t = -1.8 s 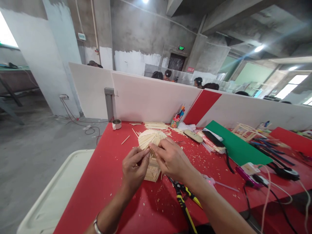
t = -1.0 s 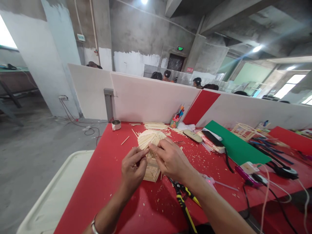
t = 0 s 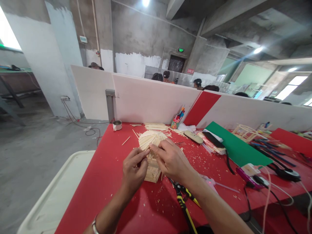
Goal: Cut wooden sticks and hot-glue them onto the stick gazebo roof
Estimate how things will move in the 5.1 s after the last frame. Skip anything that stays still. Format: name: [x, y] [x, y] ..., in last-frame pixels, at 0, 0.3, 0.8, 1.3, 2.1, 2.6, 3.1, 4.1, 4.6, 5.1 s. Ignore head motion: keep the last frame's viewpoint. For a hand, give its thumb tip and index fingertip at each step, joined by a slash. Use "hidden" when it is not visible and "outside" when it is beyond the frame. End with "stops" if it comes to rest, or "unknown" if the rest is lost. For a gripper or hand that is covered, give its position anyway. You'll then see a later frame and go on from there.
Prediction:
left hand: [146, 156]/[154, 150] [145, 156]/[154, 150] [146, 157]/[154, 150] [146, 157]/[154, 150] [146, 157]/[154, 150] [146, 158]/[153, 150] [143, 158]/[150, 150] [150, 170]/[149, 160] [156, 178]/[156, 167] [152, 183]/[152, 175]
right hand: [157, 155]/[149, 145] [158, 155]/[149, 145] [158, 155]/[149, 145] [158, 155]/[149, 145] [158, 154]/[149, 145] [158, 155]/[149, 145] [159, 155]/[148, 143] [189, 191]/[185, 189] [170, 169]/[170, 168] [165, 166]/[167, 162]

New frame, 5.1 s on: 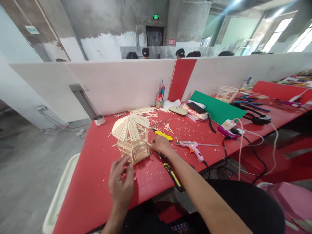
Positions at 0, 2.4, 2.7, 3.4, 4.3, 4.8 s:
yellow and black pliers: [168, 167] [168, 167] [168, 167] [167, 158] [171, 167] [164, 168]
short wooden stick: hidden [152, 119] [169, 138] [154, 161] [151, 161] [150, 162]
left hand: [131, 163]/[131, 157] [166, 143]/[164, 140] unknown
right hand: [151, 145]/[152, 142] [150, 121]/[151, 120] [168, 135]/[168, 137] [170, 169]/[171, 156] [182, 193]/[171, 166] [177, 196]/[171, 167]

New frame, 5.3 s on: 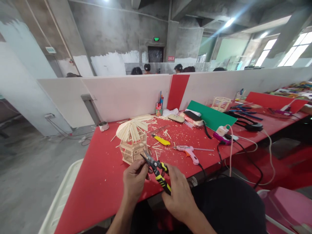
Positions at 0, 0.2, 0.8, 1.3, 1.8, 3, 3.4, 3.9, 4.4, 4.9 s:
yellow and black pliers: [158, 171] [158, 171] [158, 172] [156, 174] [156, 173] [153, 177] [153, 176] [154, 177] [164, 173] [154, 174]
short wooden stick: [146, 161] [145, 162] [143, 163] [143, 165] [143, 165] [139, 167] [139, 168] [140, 168] [139, 164] [141, 167]
left hand: [150, 164]/[151, 162] [147, 166]/[150, 164] [140, 161]/[139, 162] [141, 164]/[141, 164] [142, 165]/[141, 165] [138, 168]/[137, 167] [140, 169]/[138, 168] [142, 169]/[138, 168] [142, 166]/[140, 165] [145, 168]/[145, 167]
right hand: [169, 190]/[167, 165] [167, 192]/[164, 167] [167, 192]/[166, 168] [165, 190]/[166, 167] [164, 190]/[166, 167] [163, 192]/[159, 169] [163, 194]/[161, 168] [164, 195]/[158, 170] [171, 191]/[168, 165] [163, 192]/[162, 165]

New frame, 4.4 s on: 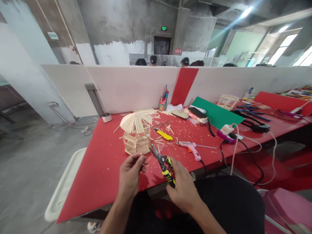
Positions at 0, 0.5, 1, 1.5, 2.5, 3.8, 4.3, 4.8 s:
yellow and black pliers: [164, 166] [155, 166] [152, 167] [150, 168] [163, 171] [177, 157] [176, 157] [169, 156]
short wooden stick: [142, 155] [145, 158] [143, 158] [141, 159] [147, 162] hidden hidden hidden
left hand: [145, 157]/[143, 156] [148, 160]/[148, 158] [145, 162]/[145, 161] [142, 163]/[142, 161] [148, 162]/[149, 161] [162, 144]/[165, 145] [163, 141]/[165, 144] [160, 149]/[164, 151]
right hand: [172, 182]/[170, 158] [164, 184]/[165, 158] [160, 185]/[159, 162] [156, 187]/[155, 164] [172, 189]/[168, 165] [182, 168]/[185, 152] [182, 167]/[184, 152] [173, 162]/[178, 151]

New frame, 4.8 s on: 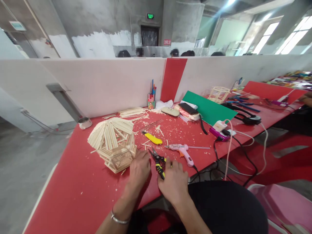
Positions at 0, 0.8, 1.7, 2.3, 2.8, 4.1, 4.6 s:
yellow and black pliers: [159, 163] [157, 177] stops
short wooden stick: hidden hidden [136, 184] [114, 165] [101, 149] [112, 141] [113, 141]
left hand: [147, 159]/[151, 161] [151, 157]/[155, 157] [136, 195]/[137, 203] [111, 177]/[117, 182] [101, 160]/[109, 160] [118, 149]/[121, 154] [119, 148]/[121, 154]
right hand: [162, 175]/[167, 158] [159, 130]/[161, 128] [145, 156]/[147, 163] [111, 158]/[112, 152] [104, 136]/[101, 135] [112, 128]/[113, 128] [111, 129]/[109, 128]

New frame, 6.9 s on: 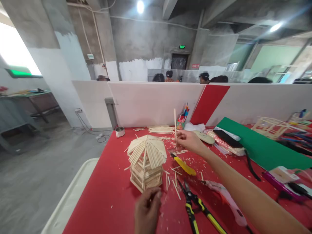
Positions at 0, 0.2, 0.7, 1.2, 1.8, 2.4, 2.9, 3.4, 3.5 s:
long wooden stick: [175, 125] [166, 166] [140, 176] [138, 162] [137, 160] [136, 158] [136, 157] [136, 161] [143, 176]
left hand: [160, 193]/[160, 194] [154, 195]/[157, 196] [133, 181]/[137, 172] [135, 176]/[138, 171] [134, 174]/[138, 169] [134, 168]/[136, 170] [134, 167]/[135, 171] [133, 175]/[134, 176] [140, 188]/[140, 193]
right hand: [174, 140]/[173, 140] [165, 193]/[164, 194] [150, 191]/[145, 187] [145, 167]/[140, 156] [145, 164]/[142, 152] [143, 163]/[142, 152] [143, 164]/[142, 152] [167, 181]/[164, 170] [184, 199]/[186, 188]

